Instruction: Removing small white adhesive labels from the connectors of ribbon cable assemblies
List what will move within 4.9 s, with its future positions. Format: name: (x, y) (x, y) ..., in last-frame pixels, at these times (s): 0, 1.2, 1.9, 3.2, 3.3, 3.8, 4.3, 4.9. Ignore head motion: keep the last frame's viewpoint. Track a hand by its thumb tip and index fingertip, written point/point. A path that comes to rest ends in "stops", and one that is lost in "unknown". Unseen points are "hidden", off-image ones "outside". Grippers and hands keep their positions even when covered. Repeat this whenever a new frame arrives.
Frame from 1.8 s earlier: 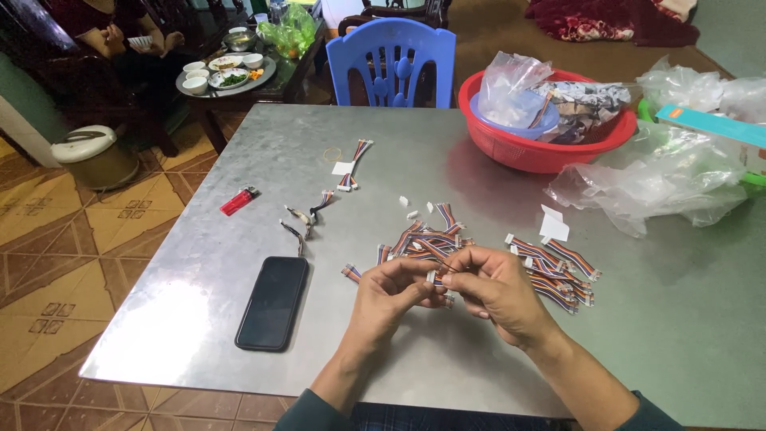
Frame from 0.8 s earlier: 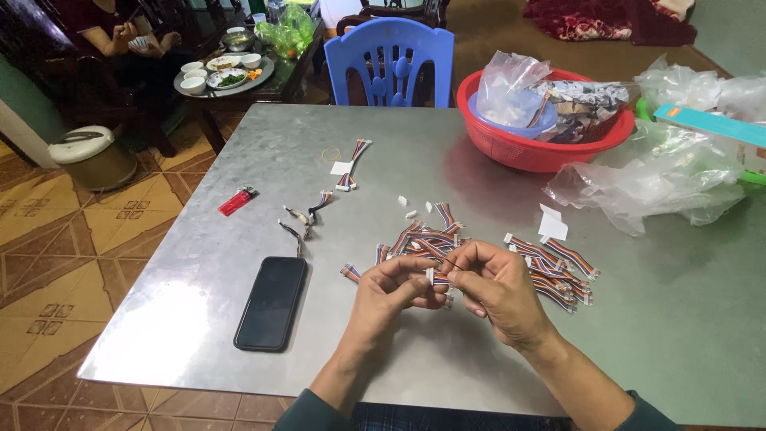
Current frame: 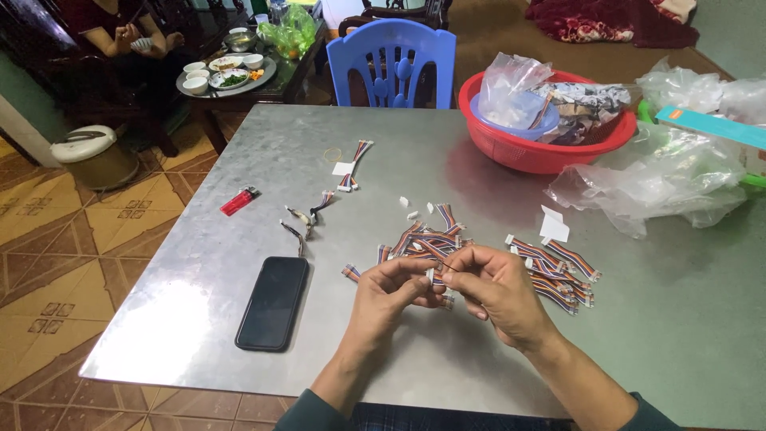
multicolored ribbon cable: (443, 279) (445, 281) (444, 280) (530, 246) (534, 247) (537, 240) hidden hidden
multicolored ribbon cable: hidden hidden hidden (425, 297) (425, 297) (426, 286) (441, 284) (435, 258)
left hand: (432, 283)/(437, 262) (430, 277)/(437, 268) (434, 281)/(439, 265) (365, 253)/(357, 296) (368, 255)/(362, 296) (388, 261)/(388, 270) (414, 272)/(410, 272) (430, 277)/(429, 279)
right hand: (441, 278)/(449, 278) (452, 274)/(459, 282) (445, 277)/(453, 278) (533, 258)/(535, 264) (518, 254)/(521, 253) (440, 301)/(440, 293) (439, 275)/(448, 282) (443, 258)/(445, 262)

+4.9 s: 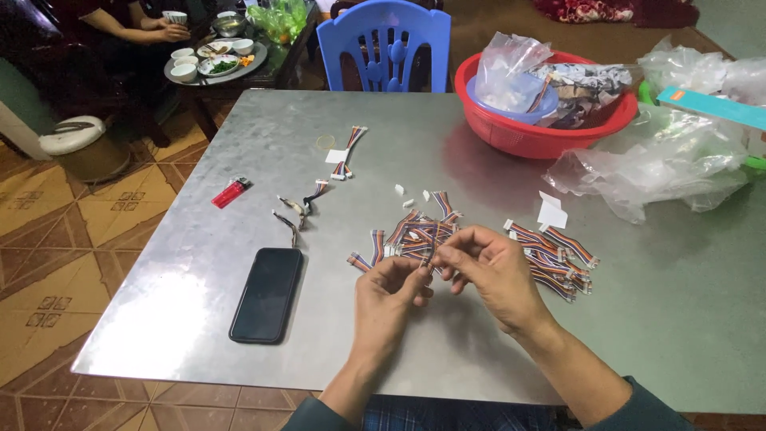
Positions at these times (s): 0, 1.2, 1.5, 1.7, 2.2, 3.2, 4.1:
multicolored ribbon cable: (431, 249) (444, 258) (441, 255) (444, 257) (439, 260) (482, 240) (461, 244)
small white plastic connector: hidden hidden hidden hidden hidden (392, 259) (397, 281)
left hand: (426, 268)/(425, 271) (445, 285)/(441, 287) (437, 279)/(434, 281) (434, 278)/(434, 278) (429, 270)/(431, 275) (387, 269)/(397, 256) (423, 269)/(423, 267)
right hand: (439, 249)/(441, 253) (452, 244)/(443, 235) (431, 274)/(440, 281) (432, 267)/(445, 279) (434, 263)/(439, 271) (465, 233)/(466, 233) (444, 255)/(445, 259)

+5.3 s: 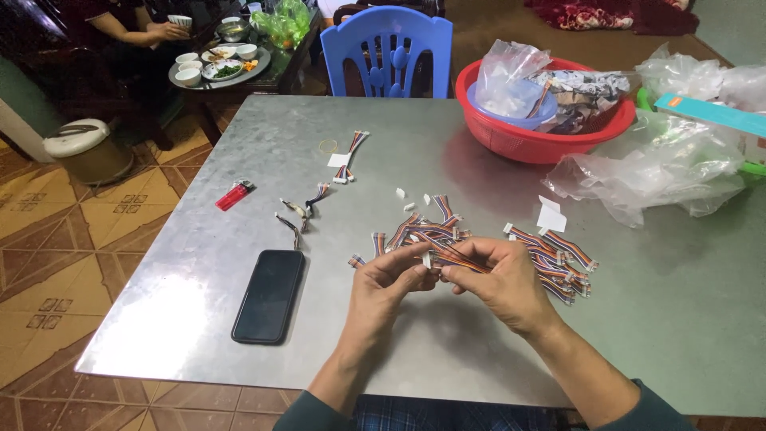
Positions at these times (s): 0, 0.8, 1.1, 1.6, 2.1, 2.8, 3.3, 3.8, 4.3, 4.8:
left hand: (425, 269)/(426, 244) (428, 272)/(426, 249) (428, 270)/(426, 253) (427, 264)/(432, 269) (430, 273)/(435, 251) (430, 272)/(434, 251) (429, 273)/(434, 252) (429, 272)/(433, 252) (427, 277)/(431, 260) (429, 269)/(431, 270)

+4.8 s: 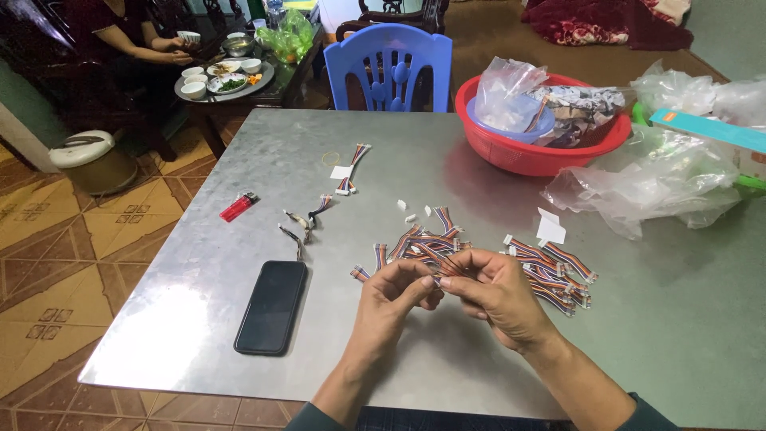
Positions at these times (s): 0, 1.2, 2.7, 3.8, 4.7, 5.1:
left hand: (431, 279)/(433, 280) (433, 285)/(438, 264) (429, 281)/(433, 274) (437, 283)/(436, 282) (433, 286)/(433, 266) (432, 286)/(433, 268)

